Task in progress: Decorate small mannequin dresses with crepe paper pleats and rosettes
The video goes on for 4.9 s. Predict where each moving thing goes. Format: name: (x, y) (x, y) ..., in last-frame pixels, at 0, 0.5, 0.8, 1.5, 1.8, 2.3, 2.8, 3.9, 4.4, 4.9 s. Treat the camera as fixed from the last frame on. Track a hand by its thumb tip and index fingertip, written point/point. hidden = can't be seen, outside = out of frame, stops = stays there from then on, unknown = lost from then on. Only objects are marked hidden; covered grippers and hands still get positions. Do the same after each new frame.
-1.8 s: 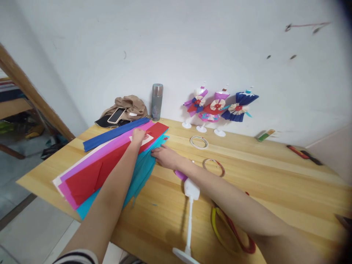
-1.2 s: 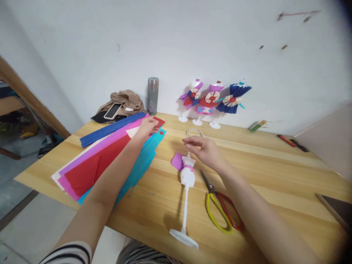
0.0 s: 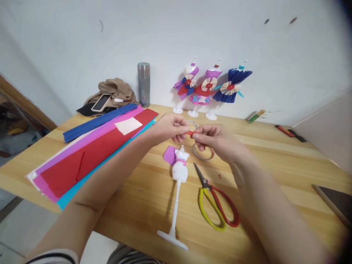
small red crepe paper strip: (191, 133) (195, 128) (199, 130) (196, 129) (196, 127) (196, 128) (197, 128) (198, 130) (197, 133) (195, 133)
left hand: (190, 130)/(187, 131) (191, 115)/(188, 125) (195, 131)/(191, 131) (193, 128)/(189, 131) (193, 130)/(191, 132) (195, 131)/(194, 136) (194, 129)/(194, 134) (194, 129)/(191, 135) (193, 132)/(190, 136) (193, 132)/(190, 137)
right hand: (188, 136)/(194, 140) (201, 130)/(209, 138) (200, 130)/(206, 139) (193, 131)/(201, 132) (192, 130)/(203, 135) (191, 131)/(198, 134) (192, 130)/(198, 135) (189, 133)/(192, 135) (194, 128)/(198, 139) (191, 130)/(196, 140)

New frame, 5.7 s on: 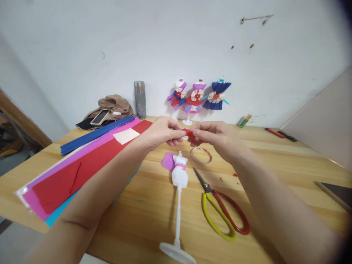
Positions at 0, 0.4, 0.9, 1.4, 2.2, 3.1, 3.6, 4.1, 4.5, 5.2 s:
small red crepe paper strip: (189, 134) (188, 133) (187, 132) (187, 133) (189, 133) (193, 131) (192, 131) (187, 123) (192, 125) (194, 130)
scissors with red and yellow handles: (216, 202) (216, 202) (216, 202) (216, 202) (216, 202) (216, 202) (216, 202) (218, 201) (211, 151) (209, 162)
left hand: (186, 135)/(185, 137) (187, 134)/(185, 137) (187, 135)/(185, 136) (187, 134)/(185, 136) (188, 122)/(191, 145) (195, 133)/(192, 138) (193, 135)/(189, 139) (188, 126)/(187, 130) (192, 128)/(192, 133) (194, 133)/(195, 138)
right hand: (186, 133)/(190, 139) (187, 131)/(192, 139) (184, 133)/(191, 138) (182, 135)/(192, 138) (192, 129)/(193, 136) (193, 126)/(198, 134) (196, 134)/(204, 139) (218, 208)/(209, 191) (207, 164)/(199, 143) (196, 160)/(192, 157)

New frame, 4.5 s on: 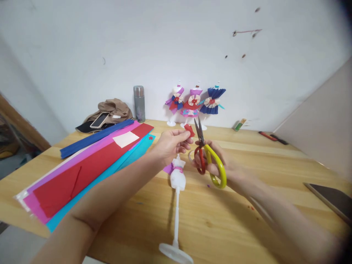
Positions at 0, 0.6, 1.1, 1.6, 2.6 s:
small red crepe paper strip: (189, 131) (191, 135) (192, 137) stops
scissors with red and yellow handles: (207, 155) (205, 165) (204, 167) stops
left hand: (190, 133)/(190, 138) (192, 138)/(192, 143) (191, 140)/(193, 145) stops
right hand: (203, 168)/(196, 148) (194, 164)/(190, 161) (193, 164)/(189, 159) (191, 163)/(191, 162) (192, 162)/(192, 164)

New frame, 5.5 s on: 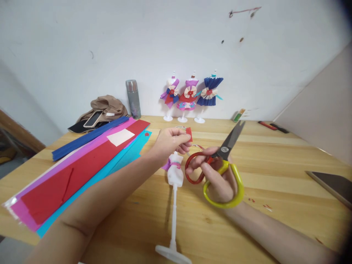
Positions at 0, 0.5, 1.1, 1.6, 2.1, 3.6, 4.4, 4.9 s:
small red crepe paper strip: (189, 134) (189, 134) (196, 139) (202, 151) (203, 150) (202, 149) (190, 132) (191, 132)
scissors with red and yellow handles: (219, 166) (221, 161) (232, 153) (227, 151) (232, 146) (227, 149) (209, 163) (206, 164)
left hand: (189, 138)/(189, 142) (191, 137)/(189, 141) (195, 144)/(191, 147) (200, 153)/(195, 158) (206, 149)/(207, 168) (202, 153)/(197, 158) (192, 134)/(187, 140) (193, 135)/(188, 142)
right hand: (201, 161)/(204, 153) (199, 155)/(202, 154) (204, 148)/(214, 144) (200, 150)/(211, 141) (206, 145)/(215, 135) (199, 147)/(208, 138) (200, 155)/(188, 156) (192, 156)/(187, 159)

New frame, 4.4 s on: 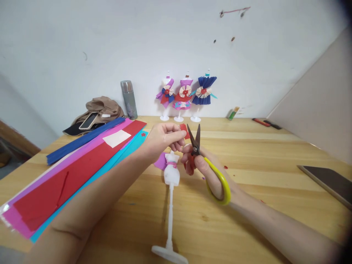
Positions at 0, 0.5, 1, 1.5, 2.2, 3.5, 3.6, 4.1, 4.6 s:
small red crepe paper strip: (184, 131) (185, 132) (186, 133) (185, 133) (184, 133) (184, 133) (184, 133) (188, 138) (187, 138)
left hand: (186, 133)/(181, 140) (187, 134)/(182, 142) (187, 135)/(185, 143) (188, 135)/(184, 142) (186, 135)/(184, 142) (184, 136)/(183, 142) (185, 136)/(183, 142) (188, 142)/(185, 146) (186, 141)/(185, 145)
right hand: (193, 154)/(183, 155) (186, 155)/(182, 158) (185, 156)/(191, 168) (185, 155)/(186, 164) (186, 154)/(185, 163) (186, 153)/(188, 166) (187, 154)/(187, 165) stops

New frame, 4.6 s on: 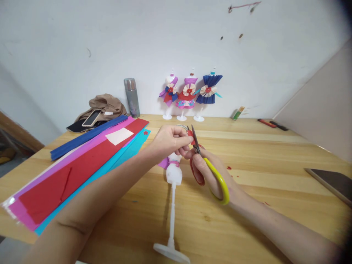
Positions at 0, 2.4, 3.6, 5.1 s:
small red crepe paper strip: (191, 137) (185, 132) (195, 151) (168, 105)
scissors with red and yellow handles: (203, 161) hidden hidden (224, 168)
small white mannequin with pink waistband: (174, 183) (174, 183) (174, 183) (183, 140)
left hand: (190, 140)/(189, 144) (187, 134)/(182, 139) (199, 148)/(190, 159) (169, 112)/(165, 121)

